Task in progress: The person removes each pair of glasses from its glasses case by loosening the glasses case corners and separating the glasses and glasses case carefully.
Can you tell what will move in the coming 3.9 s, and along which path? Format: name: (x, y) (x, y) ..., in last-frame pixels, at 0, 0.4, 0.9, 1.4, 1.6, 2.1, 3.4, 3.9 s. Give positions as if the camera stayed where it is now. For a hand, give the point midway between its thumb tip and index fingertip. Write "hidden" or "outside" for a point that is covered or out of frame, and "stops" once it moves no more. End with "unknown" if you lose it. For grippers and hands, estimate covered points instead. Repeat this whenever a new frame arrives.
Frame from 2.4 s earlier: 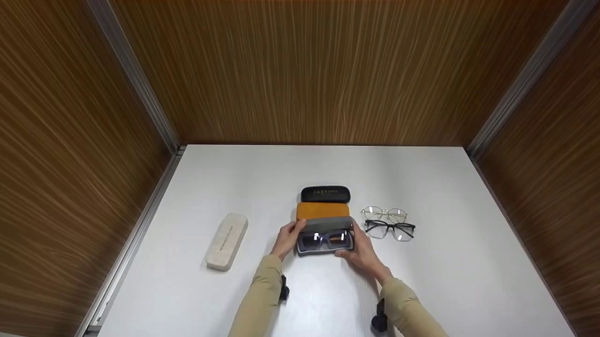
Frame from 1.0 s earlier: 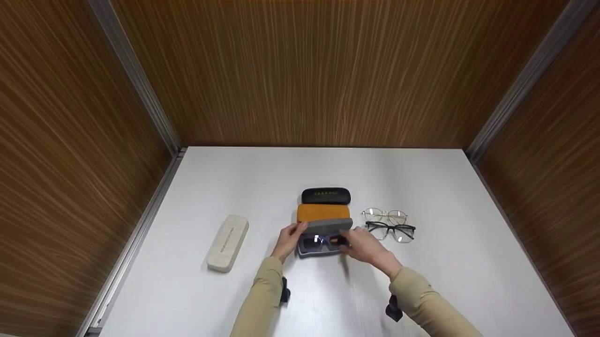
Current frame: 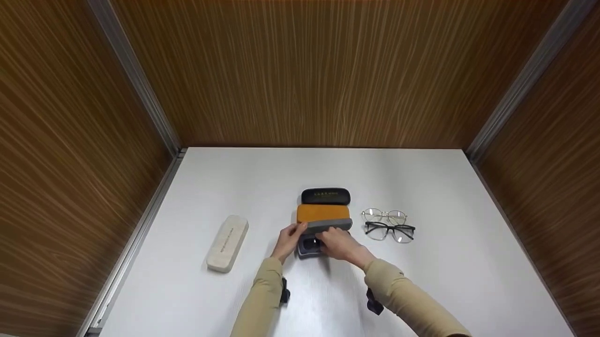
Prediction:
blue-framed sunglasses: (324, 243) (324, 244) (324, 244) (324, 243) (323, 244) (324, 243) (328, 244) (337, 242)
right hand: (326, 242) (327, 240) (330, 237) (330, 237) (330, 236) (329, 235) (333, 236) (343, 233)

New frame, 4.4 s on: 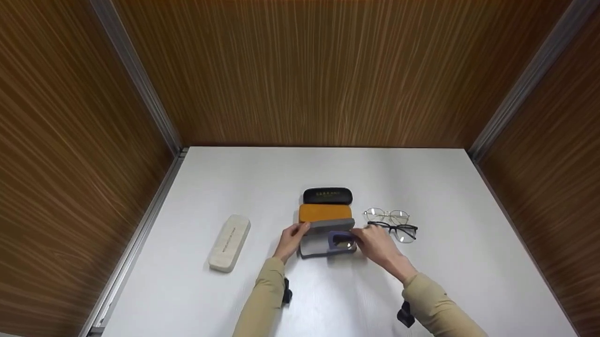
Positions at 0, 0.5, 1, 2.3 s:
blue-framed sunglasses: (353, 242) (367, 241) (387, 244) (395, 246)
right hand: (363, 236) (378, 239) (397, 243) (408, 243)

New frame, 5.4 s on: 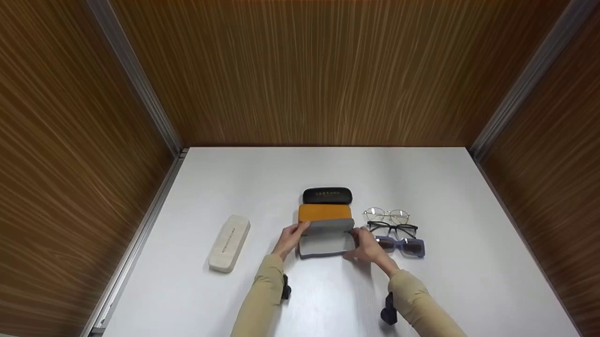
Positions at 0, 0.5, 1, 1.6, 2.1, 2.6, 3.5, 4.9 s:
left hand: (314, 223) (318, 225) (318, 227) (320, 232) (320, 236) (320, 238) (320, 240) (316, 237)

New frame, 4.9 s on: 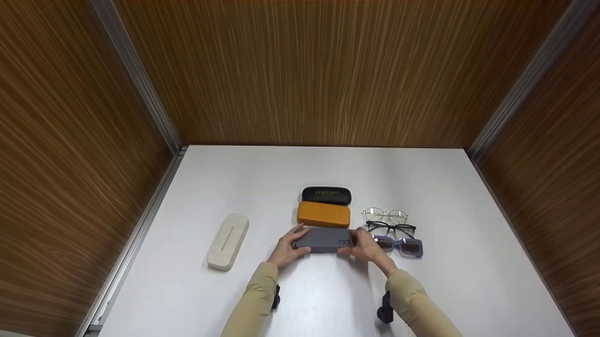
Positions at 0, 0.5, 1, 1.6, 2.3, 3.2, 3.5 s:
gray glasses case: (323, 240) (324, 235) (324, 232) (325, 227) stops
left hand: (315, 236) (313, 230) (312, 226) (313, 223) (313, 222) (309, 221) (308, 221)
right hand: (347, 245) (347, 238) (347, 233) (348, 228) (349, 228) (355, 228) (355, 229)

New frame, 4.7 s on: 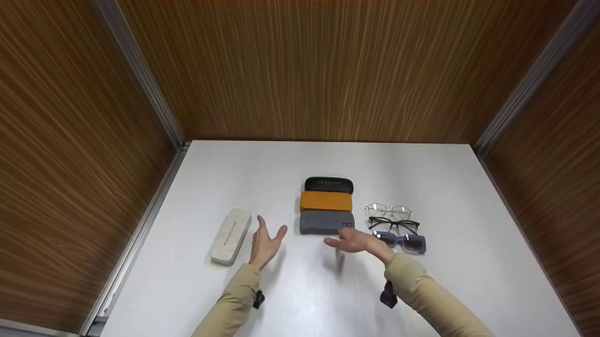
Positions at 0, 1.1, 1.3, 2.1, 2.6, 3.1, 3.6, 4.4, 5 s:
cream glasses case: (231, 236) (231, 236) (231, 235) (242, 236) (252, 240) (259, 243) (267, 245) (286, 245) (299, 245)
left hand: (276, 219) (221, 239) (218, 244) (225, 238) (234, 235) (242, 235) (251, 236) (270, 237) (282, 238)
right hand: (336, 235) (293, 230) (293, 230) (291, 228) (281, 238) (286, 244) (296, 251) (317, 250) (332, 250)

